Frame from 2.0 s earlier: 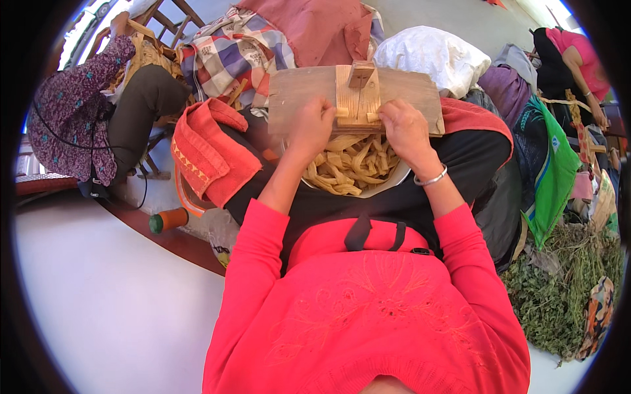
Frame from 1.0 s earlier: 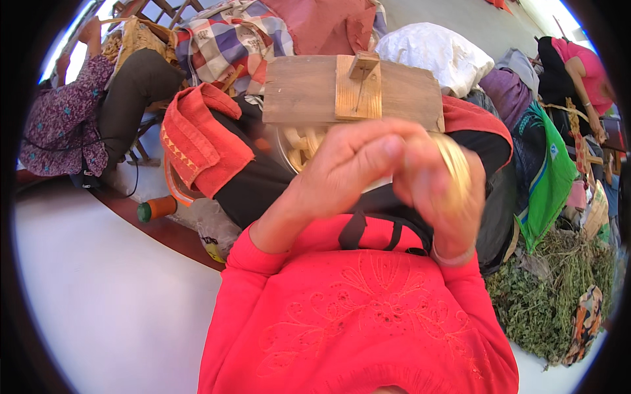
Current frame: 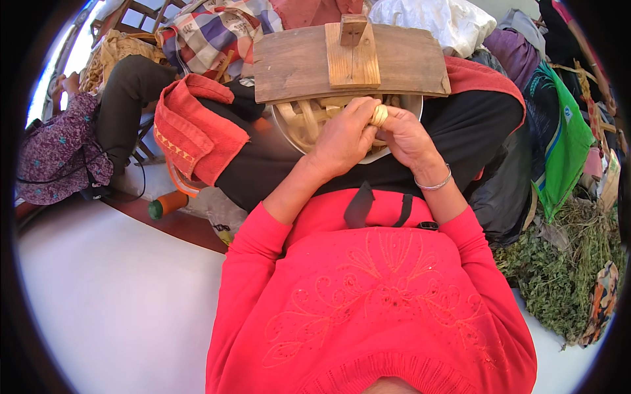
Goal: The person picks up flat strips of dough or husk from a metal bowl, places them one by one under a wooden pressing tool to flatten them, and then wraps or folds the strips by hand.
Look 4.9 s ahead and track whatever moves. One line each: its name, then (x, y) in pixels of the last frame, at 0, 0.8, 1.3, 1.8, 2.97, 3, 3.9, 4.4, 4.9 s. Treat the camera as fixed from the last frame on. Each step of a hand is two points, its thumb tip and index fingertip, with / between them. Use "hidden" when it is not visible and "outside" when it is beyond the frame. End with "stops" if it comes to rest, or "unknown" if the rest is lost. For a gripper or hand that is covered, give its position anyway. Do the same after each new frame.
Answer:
long pale yellow dough strip: (379, 115) (373, 103) (376, 91) (354, 65) (273, 172) (254, 188) (387, 102) (391, 96) (368, 112)
left hand: (377, 123)/(381, 103) (359, 120)/(357, 113) (359, 100)/(356, 99) (336, 64)/(340, 65) (362, 284)/(344, 224) (367, 310)/(347, 226) (371, 108)/(379, 95) (388, 94)/(382, 93) (363, 121)/(357, 113)
right hand: (376, 114)/(366, 114) (407, 68)/(400, 58) (399, 90)/(397, 86) (375, 61)/(372, 61) (355, 231)/(373, 219) (362, 259)/(373, 243) (380, 100)/(376, 101) (386, 103)/(384, 99) (409, 80)/(406, 64)

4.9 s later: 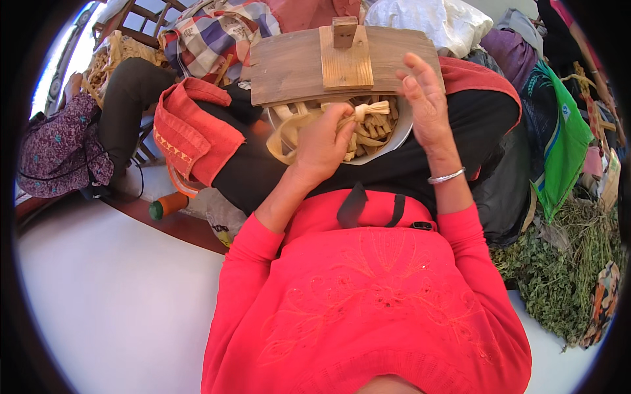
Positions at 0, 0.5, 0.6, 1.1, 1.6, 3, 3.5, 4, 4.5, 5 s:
long pale yellow dough strip: (359, 112) (373, 107) (370, 97) (346, 64) (342, 77) (383, 108) (383, 91) (372, 116) (356, 88) (318, 68)
left hand: (354, 121)/(349, 114) (368, 107)/(361, 106) (362, 100)/(357, 99) (328, 65)/(325, 63) (344, 83)/(347, 88) (373, 113)/(378, 96) (378, 92)/(375, 95) (359, 121)/(356, 117) (343, 86)/(348, 93) (314, 63)/(311, 64)
right hand: (399, 78)/(396, 63) (384, 101)/(379, 98) (383, 92)/(379, 91) (364, 60)/(362, 59) (355, 78)/(361, 77) (376, 103)/(369, 113) (384, 100)/(381, 94) (389, 93)/(386, 77) (374, 87)/(371, 89) (367, 73)/(364, 66)

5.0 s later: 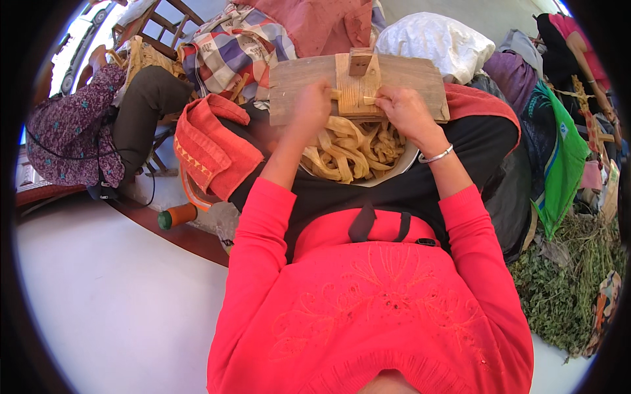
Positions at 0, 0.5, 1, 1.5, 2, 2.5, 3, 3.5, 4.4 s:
long pale yellow dough strip: (335, 95) (373, 131) (371, 188) (409, 193) (397, 119) (385, 131) (382, 138) (392, 130) (383, 159)
left hand: (332, 90)/(329, 90) (388, 138)/(388, 137) (414, 163)/(413, 160) (408, 130)/(400, 148) (402, 138)/(403, 133) (373, 139)/(375, 132) (385, 146)/(382, 130) (377, 151)/(377, 158) (357, 154)/(353, 171)
right hand: (381, 103)/(378, 95) (393, 144)/(397, 144) (392, 139)/(401, 136) (394, 201)/(392, 198) (397, 124)/(390, 106) (388, 136)/(387, 141) (381, 141)/(372, 136) (408, 112)/(402, 109) (412, 161)/(419, 160)

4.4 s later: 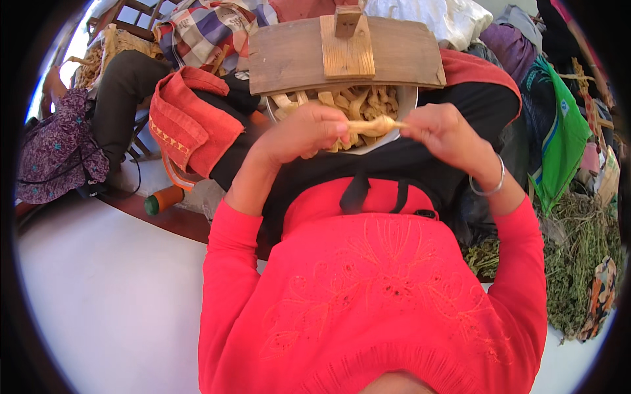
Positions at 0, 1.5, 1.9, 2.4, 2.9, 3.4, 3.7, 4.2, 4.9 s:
long pale yellow dough strip: (375, 126) (330, 59) (461, 328) (365, 114) (378, 105) (393, 88) (390, 103) (376, 125) (378, 112)
left hand: (346, 121)/(342, 140) (324, 55)/(320, 58) (320, 53)/(329, 52) (343, 118)/(347, 113) (373, 107)/(380, 102) (395, 103)/(403, 101) (378, 115)/(380, 111) (378, 135)/(375, 115) (365, 125)/(359, 121)
right hand: (407, 128)/(414, 127) (371, 62)/(372, 60) (483, 288)/(466, 270) (397, 143)/(394, 114) (411, 78)/(424, 90) (392, 82)/(385, 71) (389, 102)/(387, 101) (373, 126)/(366, 124) (397, 102)/(399, 80)

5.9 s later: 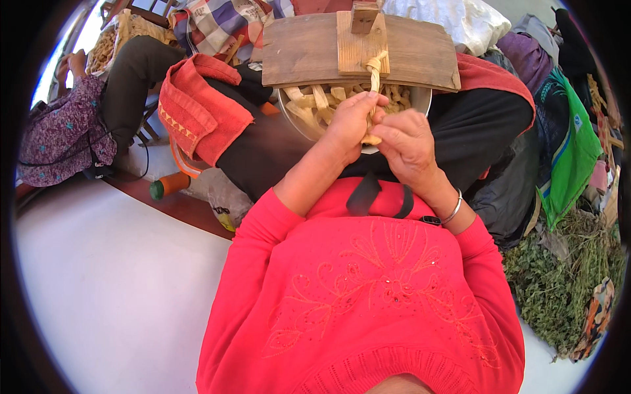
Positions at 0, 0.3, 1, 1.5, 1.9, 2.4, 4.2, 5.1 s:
long pale yellow dough strip: (375, 81) (391, 105) (385, 101) (386, 111) (381, 113) (395, 109) (379, 112) (381, 83)
left hand: (375, 94)/(384, 102) (378, 111)/(375, 104) (384, 113)/(385, 105) (376, 113)/(375, 104) (373, 114)/(378, 107) (383, 105)/(382, 101) (357, 116)/(352, 133) (368, 88)/(371, 83)
right hand: (381, 138)/(378, 127) (393, 112)/(397, 110) (391, 105)/(387, 104) (381, 117)/(377, 115) (380, 117)/(380, 114) (395, 108)/(391, 102) (411, 110)/(402, 104) (400, 78)/(392, 75)

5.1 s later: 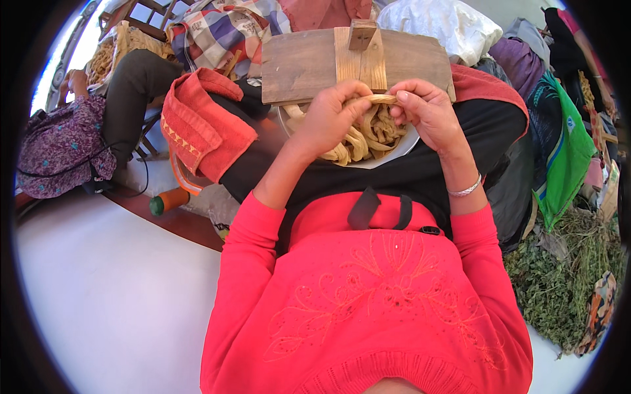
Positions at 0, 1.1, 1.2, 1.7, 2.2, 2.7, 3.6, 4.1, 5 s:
long pale yellow dough strip: hidden hidden hidden (370, 146) (344, 216) (402, 163) (412, 171) (344, 174) (412, 119)
left hand: (368, 104)/(371, 99) (369, 118)/(372, 109) (358, 128)/(360, 122) (364, 143)/(366, 140) (253, 213)/(250, 186) (225, 146)/(230, 129) (402, 182)/(413, 152) (360, 126)/(374, 127) (385, 85)/(390, 106)
right hand: (399, 94)/(391, 90) (409, 95)/(405, 97) (406, 104)/(404, 104) (370, 130)/(376, 130) (422, 207)/(420, 198) (556, 169)/(556, 159) (413, 122)/(414, 102) (359, 221)/(353, 205) (401, 112)/(381, 122)

